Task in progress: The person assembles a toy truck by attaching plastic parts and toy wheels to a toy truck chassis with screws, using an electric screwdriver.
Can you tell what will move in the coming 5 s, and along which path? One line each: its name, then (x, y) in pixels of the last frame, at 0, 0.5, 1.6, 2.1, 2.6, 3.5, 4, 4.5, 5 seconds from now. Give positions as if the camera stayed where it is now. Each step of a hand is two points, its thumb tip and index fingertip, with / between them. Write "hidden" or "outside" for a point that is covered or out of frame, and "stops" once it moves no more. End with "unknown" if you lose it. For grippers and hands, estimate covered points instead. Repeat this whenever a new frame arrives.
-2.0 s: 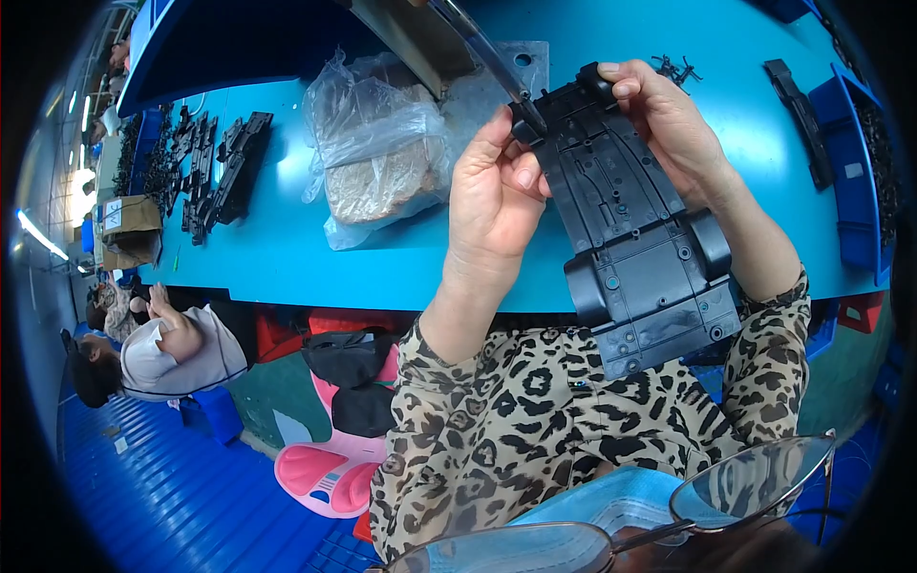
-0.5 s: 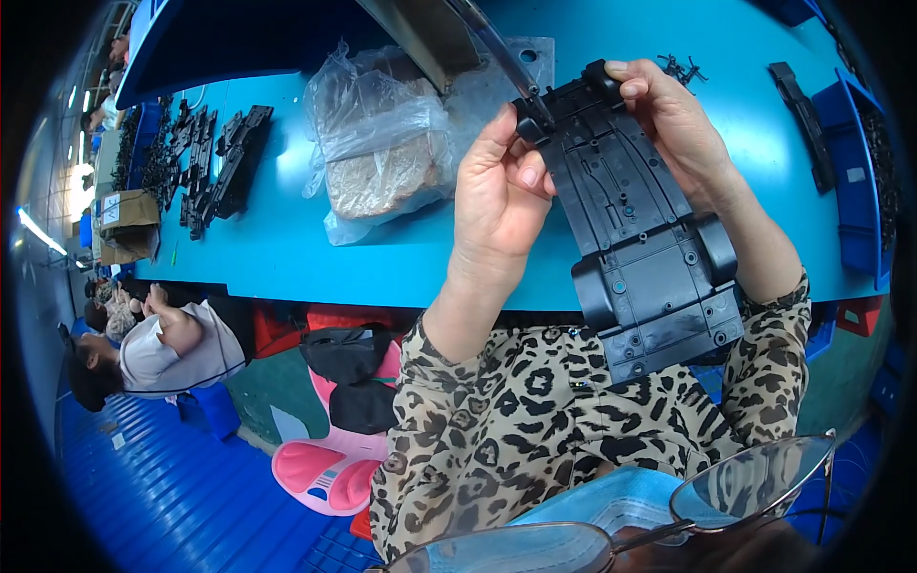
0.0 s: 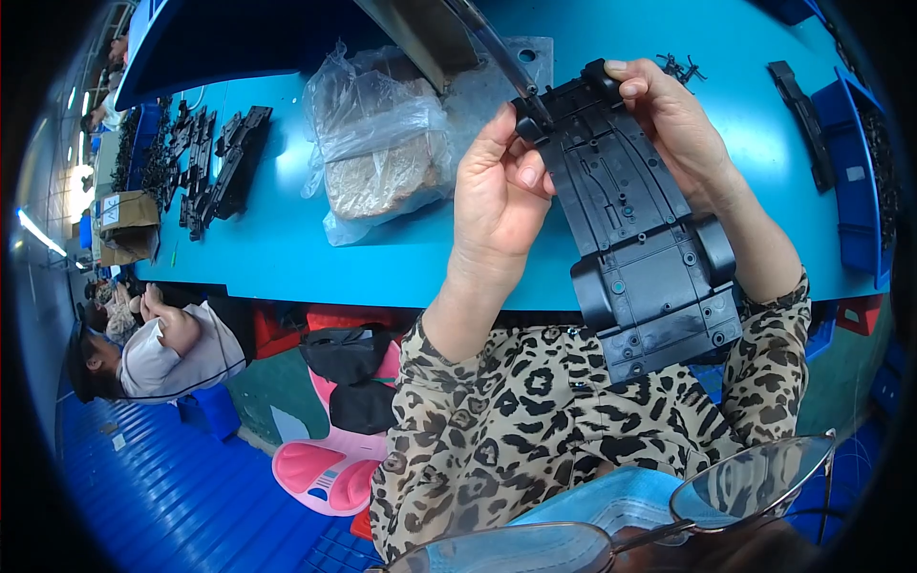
black toy truck chassis: (632, 223) (633, 224) (626, 225) (622, 225) (622, 225) (599, 226) (589, 235) (575, 244) (280, 185)

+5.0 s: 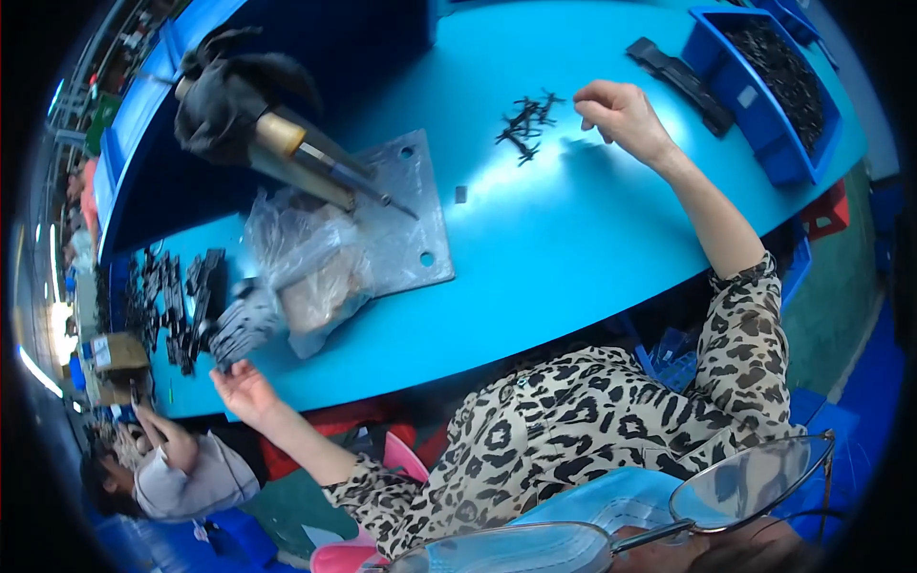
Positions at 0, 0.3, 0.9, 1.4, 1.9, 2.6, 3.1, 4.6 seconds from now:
black toy truck chassis: (244, 324) (234, 306) stops
black toy truck chassis: (682, 83) (660, 74) (583, 186) (518, 309) (497, 309) (513, 305) (522, 314) (526, 317)
small black plastic axle part: hidden hidden hidden hidden (544, 108) (514, 198) (482, 257) (487, 256)
left hand: (213, 377)/(220, 372) (216, 358)/(229, 352) (361, 324)/(384, 308) (457, 264)/(490, 237) (460, 272)/(450, 244) (481, 268)/(456, 240) (501, 273)/(475, 237) (499, 282)/(473, 233)
right hand: (582, 107)/(577, 106) (671, 97)/(673, 70) (642, 158)/(632, 144) (553, 273)/(533, 279) (576, 109)/(553, 90) (540, 196)/(533, 184) (530, 255)/(498, 235) (510, 250)/(485, 237)

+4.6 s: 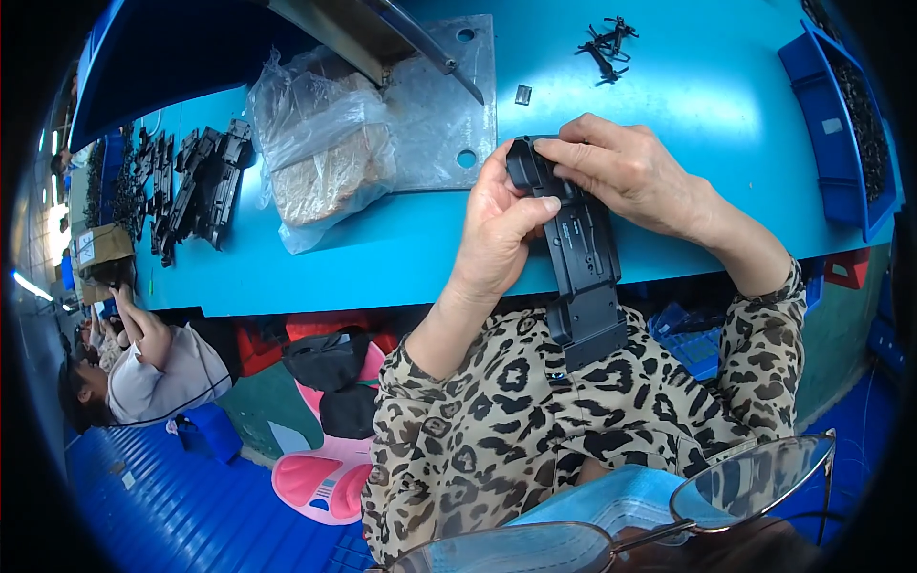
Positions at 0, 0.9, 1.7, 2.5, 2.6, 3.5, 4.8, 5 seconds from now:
small black plastic axle part: (550, 168) (548, 165) (550, 170) (557, 164) (557, 164) (561, 171) (574, 176) (565, 176)
left hand: (556, 201)/(533, 138) (552, 204)/(539, 142) (555, 204)/(546, 153) (540, 179)/(535, 150) (540, 180)/(536, 151) (546, 185)/(536, 153) (559, 190)/(545, 156) (552, 191)/(538, 157)
right hand: (575, 169)/(552, 145) (566, 178)/(555, 153) (565, 179)/(557, 160) (586, 167)/(574, 151) (585, 166)/(574, 152) (596, 177)/(581, 158) (606, 181)/(595, 159) (600, 182)/(586, 161)

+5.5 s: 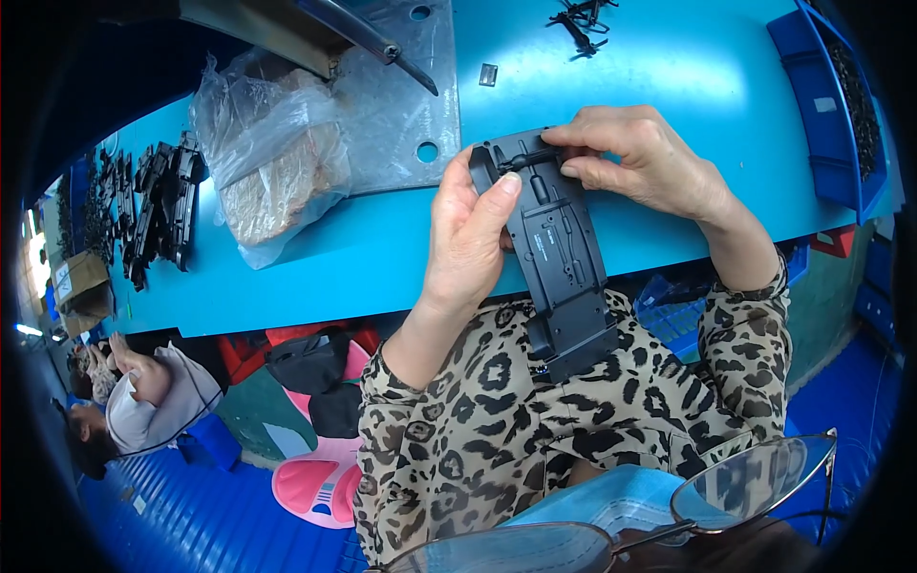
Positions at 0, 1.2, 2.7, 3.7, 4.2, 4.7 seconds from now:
black toy truck chassis: (555, 252) (548, 253) (543, 210) (515, 240) stops
left hand: (514, 176)/(503, 140) (512, 175)/(504, 139) (442, 173)/(458, 148) (364, 154)/(388, 160) (359, 154)/(385, 153) (366, 157)/(395, 149)
right hand: (572, 173)/(553, 141) (571, 168)/(559, 146) (533, 111)/(514, 126) (501, 93)/(488, 107) (498, 91)/(485, 106) (502, 91)/(497, 110)

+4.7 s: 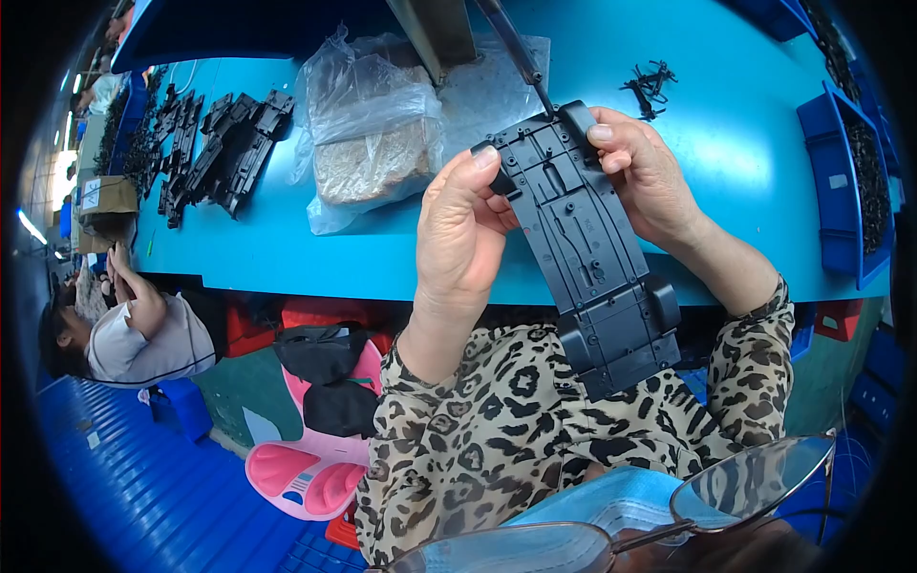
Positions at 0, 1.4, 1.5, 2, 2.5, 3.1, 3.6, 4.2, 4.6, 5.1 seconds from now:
black toy truck chassis: (583, 246) (583, 248) (583, 247) (584, 247) (574, 233) (560, 221) (552, 216) stops
left hand: (481, 151)/(500, 153) (481, 154)/(497, 154) (482, 154)/(498, 151) (486, 159)/(504, 152) (492, 162)/(510, 148) (470, 122)/(483, 122) (473, 120)/(477, 109) (470, 116)/(474, 105) (453, 108)/(473, 107) (472, 116)/(477, 108)
right hand: (595, 130)/(586, 144) (596, 131)/(568, 135) (595, 132)/(566, 134) (596, 133)/(563, 132) (596, 132)/(569, 135) (579, 112)/(590, 119) (576, 100)/(589, 110) stops

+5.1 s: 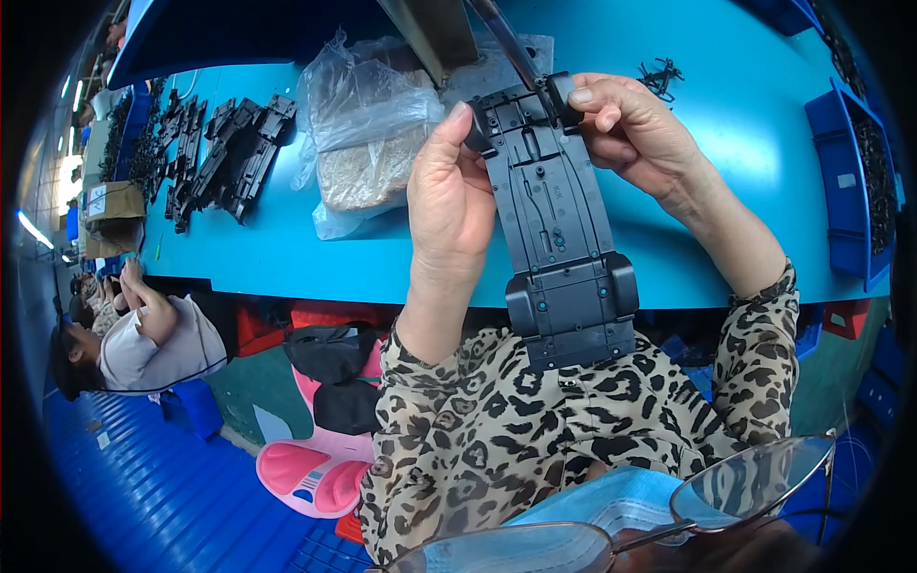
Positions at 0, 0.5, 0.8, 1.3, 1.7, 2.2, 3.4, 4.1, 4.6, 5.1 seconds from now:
black toy truck chassis: (553, 222) (551, 223) (550, 223) (546, 223) (544, 222) (608, 220) (630, 244) (630, 245) (625, 246) (633, 244)
left hand: (470, 121)/(475, 112) (461, 118)/(472, 110) (459, 116)/(471, 109) (457, 111)/(471, 107) (450, 115)/(468, 104) (493, 130)/(527, 136) (503, 129)/(551, 140) (509, 130)/(546, 143) (510, 130)/(550, 136) (511, 135)/(542, 142)
right hand: (578, 100)/(592, 110) (579, 102)/(585, 109) (579, 102)/(581, 108) (577, 104)/(591, 111) (576, 101)/(579, 106) (610, 93)/(607, 100) (639, 100)/(652, 117) (640, 103)/(654, 123) (642, 105)/(644, 122) (640, 101)/(644, 118)

